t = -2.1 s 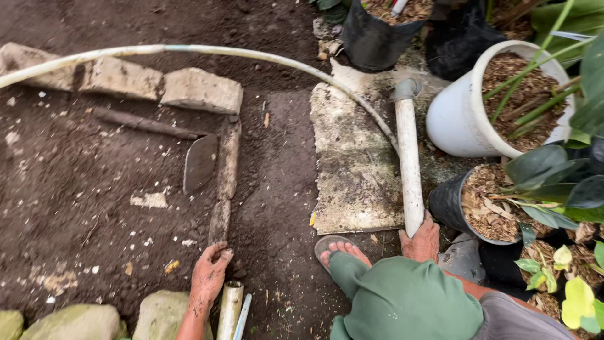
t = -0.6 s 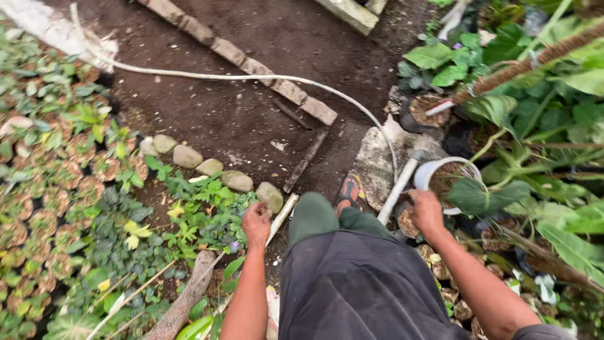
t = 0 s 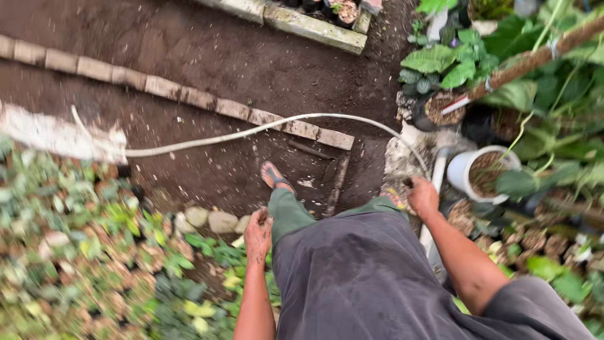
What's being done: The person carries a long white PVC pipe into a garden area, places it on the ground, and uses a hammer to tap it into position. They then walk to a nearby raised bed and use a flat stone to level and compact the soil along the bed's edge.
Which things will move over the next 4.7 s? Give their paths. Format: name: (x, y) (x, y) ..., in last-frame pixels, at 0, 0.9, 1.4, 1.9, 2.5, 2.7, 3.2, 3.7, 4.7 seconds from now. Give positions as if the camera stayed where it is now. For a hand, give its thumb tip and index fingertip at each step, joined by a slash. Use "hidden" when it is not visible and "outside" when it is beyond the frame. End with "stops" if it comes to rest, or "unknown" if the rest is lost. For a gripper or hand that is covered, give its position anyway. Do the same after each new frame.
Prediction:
long thin white hose: (264, 127) (264, 127) (264, 127) (264, 127) (264, 127) (264, 127) (327, 155) (264, 228) hidden
flat grey stone: hidden outside outside outside outside outside hidden hidden (302, 3)
left hand: (272, 214)/(266, 206) (198, 154)/(197, 143) (209, 63)/(207, 53) (190, 14)/(194, 10) outside outside (295, 29)/(298, 25) unknown
right hand: (399, 185)/(405, 177) (328, 163)/(336, 159) (327, 98)/(335, 99) (293, 68)/(298, 71) (223, 104)/(218, 104) (292, 111)/(294, 113) (334, 134)/(344, 141) (270, 204)/(275, 212) (343, 97)/(353, 98)

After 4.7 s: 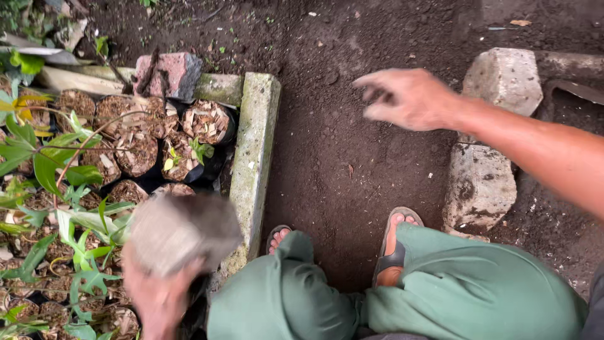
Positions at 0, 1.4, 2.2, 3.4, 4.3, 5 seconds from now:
flat grey stone: (181, 231) (348, 156) (317, 96) (353, 143) (357, 137) (336, 50)
left hand: (204, 252)/(152, 224) (275, 137)/(274, 125) stops
right hand: (376, 107)/(367, 83) (358, 175)/(350, 134) (321, 117)/(315, 78) (358, 172)/(363, 119) (358, 159)/(357, 104) (342, 69)/(331, 22)

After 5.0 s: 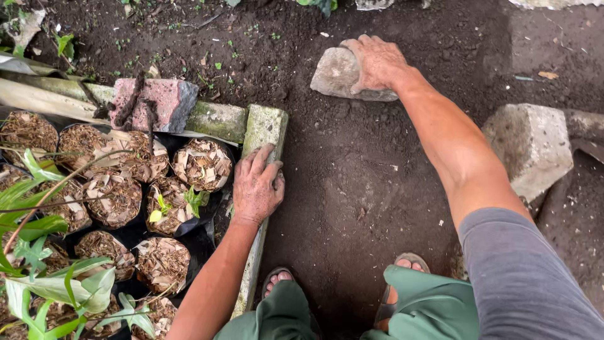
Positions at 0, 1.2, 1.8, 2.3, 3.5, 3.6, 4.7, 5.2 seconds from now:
flat grey stone: (347, 76) (334, 105) (340, 104) stops
pink broken paving brick: (154, 105) (154, 105) (154, 105) (139, 105) (399, 88) (437, 104) (404, 112) (351, 88)
right hand: (353, 97)/(344, 43) (337, 128)/(326, 83) (252, 101)/(247, 73) (171, 142)/(135, 71) (418, 132)/(396, 62) (445, 142)/(433, 78) (415, 142)/(409, 86) (353, 126)/(358, 63)

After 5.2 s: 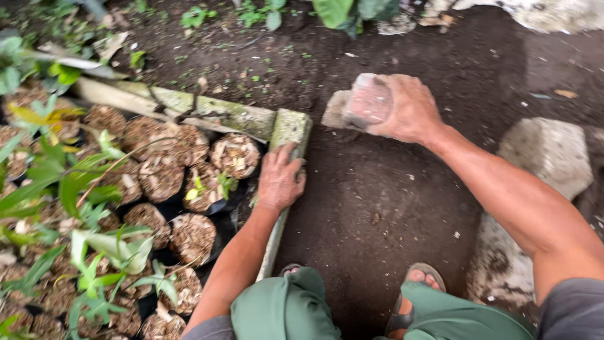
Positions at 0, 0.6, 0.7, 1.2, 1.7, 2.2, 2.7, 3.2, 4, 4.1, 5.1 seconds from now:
flat grey stone: (338, 110) (338, 110) (338, 110) (338, 110) (352, 112) (368, 102) (440, 50) stops
pink broken paving brick: (372, 101) (284, 63) stops
right hand: (370, 132)/(377, 76) (263, 108)/(261, 73) (313, 90)/(313, 56) (346, 105)/(353, 68) (358, 135)/(356, 96) (377, 124)/(379, 92) (395, 74)/(402, 50) (325, 122)/(320, 111) (326, 154)/(325, 137) stops

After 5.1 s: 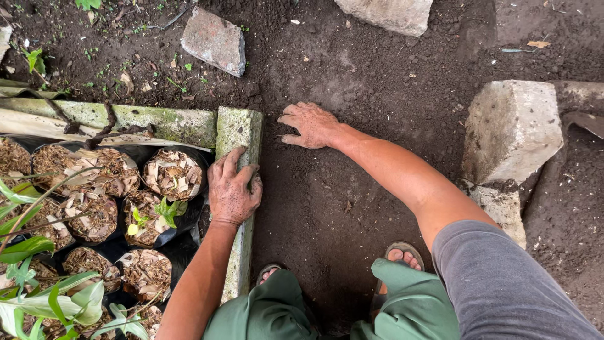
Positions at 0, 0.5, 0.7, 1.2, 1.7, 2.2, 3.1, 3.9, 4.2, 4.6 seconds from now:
flat grey stone: (387, 13) (378, 5) (376, 2) (343, 23) (307, 76) (299, 95) (302, 118) (312, 116) (311, 116) (318, 114)

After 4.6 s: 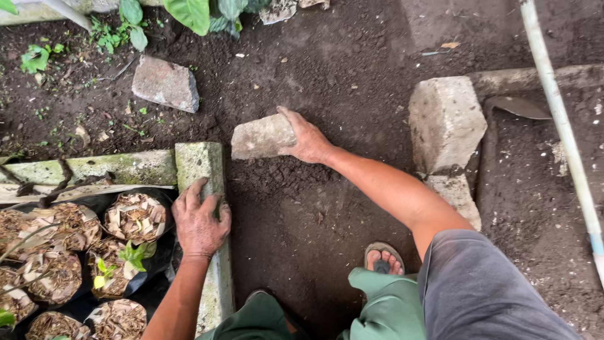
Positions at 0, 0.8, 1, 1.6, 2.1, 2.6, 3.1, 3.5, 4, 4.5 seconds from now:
flat grey stone: (265, 137) (265, 136) (266, 137) (263, 141) (262, 142) (261, 141) (259, 141) (259, 140) (260, 142) (300, 19)
right hand: (278, 154)/(280, 107) (287, 160)/(280, 108) (283, 160)/(282, 106) (255, 162)/(246, 131) (248, 169)/(247, 123) (247, 167)/(247, 123) (248, 166)/(248, 124) (249, 166)/(248, 123) (275, 164)/(260, 128) (309, 36)/(316, 17)

